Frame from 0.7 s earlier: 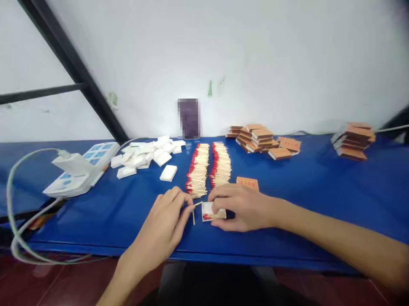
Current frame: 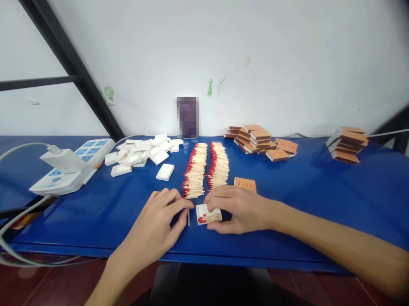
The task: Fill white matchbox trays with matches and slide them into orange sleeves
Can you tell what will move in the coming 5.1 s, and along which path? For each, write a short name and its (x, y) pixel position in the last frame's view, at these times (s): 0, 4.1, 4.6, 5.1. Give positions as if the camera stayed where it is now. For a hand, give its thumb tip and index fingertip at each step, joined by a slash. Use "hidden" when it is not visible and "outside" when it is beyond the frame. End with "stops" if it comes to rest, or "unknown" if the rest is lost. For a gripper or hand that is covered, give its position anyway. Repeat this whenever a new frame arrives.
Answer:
white matchbox tray with matches: (208, 214) (202, 208) stops
right hand: (210, 228)/(211, 216) (205, 220)/(203, 214) (206, 219)/(206, 213) (205, 221)/(200, 210)

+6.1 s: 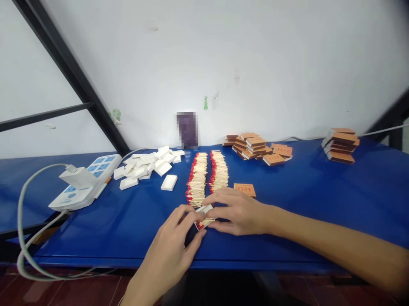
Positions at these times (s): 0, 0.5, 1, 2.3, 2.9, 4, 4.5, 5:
white matchbox tray with matches: (204, 218) (206, 224) (207, 224) stops
orange matchbox sleeve: (244, 190) (244, 190) (244, 190) (232, 212) (237, 210) (249, 220) stops
left hand: (201, 227)/(207, 222) (203, 230)/(210, 214) (203, 232)/(213, 219) (205, 234)/(209, 215) (195, 219)/(198, 212) (195, 223)/(199, 213) (194, 227)/(202, 205) (193, 228)/(199, 205)
right hand: (209, 224)/(206, 219) (215, 220)/(212, 222) (214, 218)/(210, 222) (232, 217)/(234, 211) (233, 213)/(231, 213) (231, 213)/(230, 211) (222, 246)/(229, 239) (227, 212)/(229, 209)

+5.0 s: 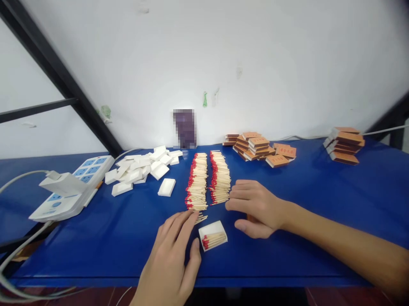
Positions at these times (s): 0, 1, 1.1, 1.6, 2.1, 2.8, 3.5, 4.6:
white matchbox tray with matches: (213, 235) (213, 235) (213, 235) (214, 238) (207, 238) (206, 251) stops
left hand: (195, 240)/(201, 214) (196, 242)/(205, 222) (195, 243)/(204, 222) (210, 255)/(207, 229) (193, 253)/(200, 254) (176, 237)/(188, 239) (176, 242)/(195, 227) (177, 241)/(197, 222)
right hand: (234, 225)/(234, 218) (227, 216)/(227, 215) (226, 217)/(225, 215) (219, 240)/(203, 218) (218, 258)/(198, 223) (218, 251)/(199, 220) (217, 253)/(199, 225) (219, 257)/(196, 231)

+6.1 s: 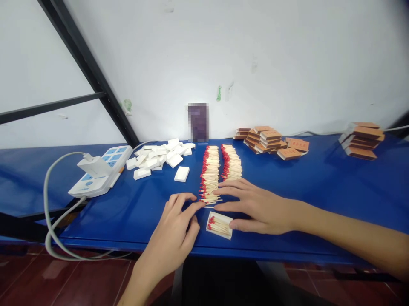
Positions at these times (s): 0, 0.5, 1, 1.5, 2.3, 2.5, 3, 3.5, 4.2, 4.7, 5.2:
right hand: (232, 228)/(213, 210) (229, 221)/(216, 205) (228, 216)/(220, 205) (228, 219)/(216, 205) (229, 221)/(215, 207) (228, 221)/(214, 205) (229, 222)/(213, 207) (229, 222)/(213, 206) (229, 222)/(215, 206) (229, 223)/(214, 206) (230, 228)/(212, 205)

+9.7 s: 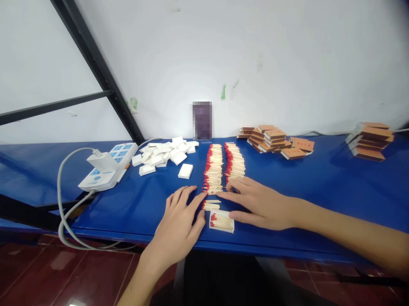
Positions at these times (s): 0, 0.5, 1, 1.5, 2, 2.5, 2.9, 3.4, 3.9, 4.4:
left hand: (201, 211)/(208, 194) (200, 211)/(207, 193) (201, 210)/(208, 198) (203, 209)/(207, 202) (202, 208)/(206, 205) (202, 209)/(205, 205) (201, 211)/(205, 208) (204, 211)/(209, 200) (206, 210)/(210, 205) (205, 208)/(207, 206)
right hand: (231, 216)/(216, 197) (231, 218)/(215, 197) (231, 220)/(216, 199) (232, 220)/(217, 203) (233, 222)/(217, 205) (234, 232)/(216, 207) (236, 244)/(216, 207) (234, 237)/(217, 212) (236, 230)/(221, 202) (240, 203)/(238, 194)

